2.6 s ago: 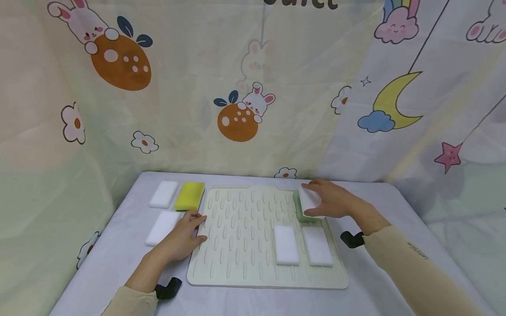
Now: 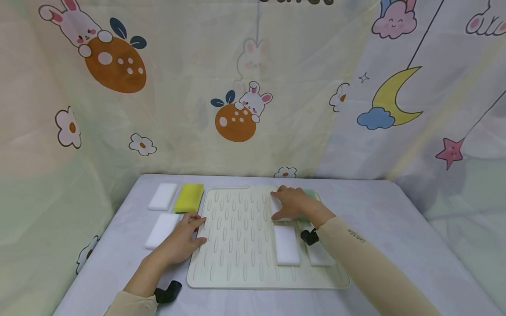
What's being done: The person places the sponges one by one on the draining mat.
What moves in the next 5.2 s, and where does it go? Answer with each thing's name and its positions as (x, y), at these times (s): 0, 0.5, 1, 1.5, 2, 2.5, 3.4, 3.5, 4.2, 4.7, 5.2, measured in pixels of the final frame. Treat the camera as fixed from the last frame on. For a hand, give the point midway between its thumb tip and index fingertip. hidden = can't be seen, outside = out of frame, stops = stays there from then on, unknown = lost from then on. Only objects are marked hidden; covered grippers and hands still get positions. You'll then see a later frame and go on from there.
right hand: (273, 207) (272, 207) (273, 206) (276, 201) (286, 197) (304, 196) (322, 202) (324, 203) (331, 217) (329, 222) (327, 222)

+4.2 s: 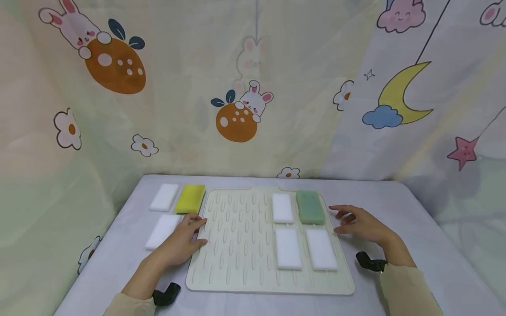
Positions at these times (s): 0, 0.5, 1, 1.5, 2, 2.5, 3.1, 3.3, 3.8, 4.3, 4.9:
left hand: (207, 231) (207, 231) (207, 230) (207, 230) (203, 229) (186, 231) (175, 237) stops

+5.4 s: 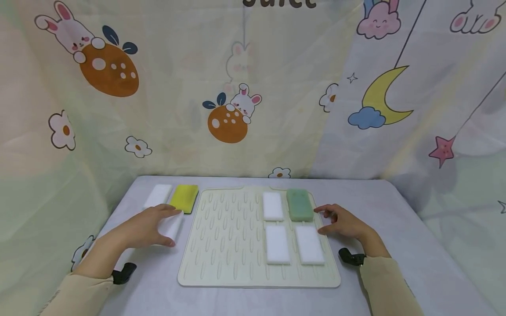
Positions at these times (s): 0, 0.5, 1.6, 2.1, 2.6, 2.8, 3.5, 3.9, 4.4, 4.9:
white rectangular sponge: (165, 226) (180, 216) (220, 206) (234, 204) (241, 202) stops
left hand: (178, 230) (194, 220) (231, 210) (244, 207) (252, 205) stops

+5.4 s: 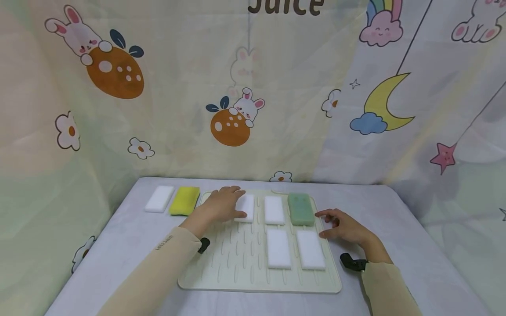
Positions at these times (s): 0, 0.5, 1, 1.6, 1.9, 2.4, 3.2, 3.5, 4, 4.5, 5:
left hand: (247, 205) (223, 199) (200, 199) (196, 201) (196, 202) (196, 202) (197, 202) stops

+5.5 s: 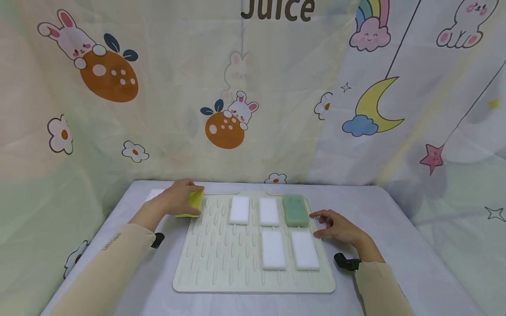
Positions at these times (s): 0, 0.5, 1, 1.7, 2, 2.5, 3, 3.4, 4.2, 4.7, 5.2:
yellow scouring sponge: (191, 201) (199, 203) (210, 205) stops
left hand: (203, 202) (211, 204) (222, 206) (225, 207) (225, 208) (225, 208) (225, 208) (225, 207) (210, 206) (196, 204) (175, 203)

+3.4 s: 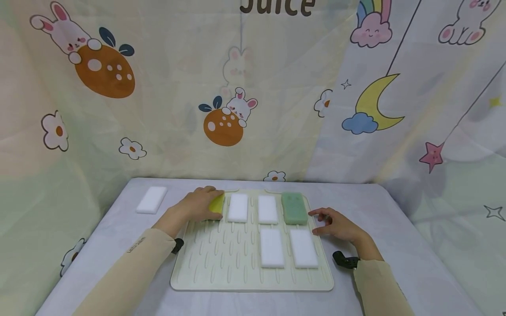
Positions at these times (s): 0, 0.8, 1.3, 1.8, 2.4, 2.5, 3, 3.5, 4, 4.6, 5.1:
left hand: (224, 205) (209, 204) (194, 202) (173, 201) (161, 200) stops

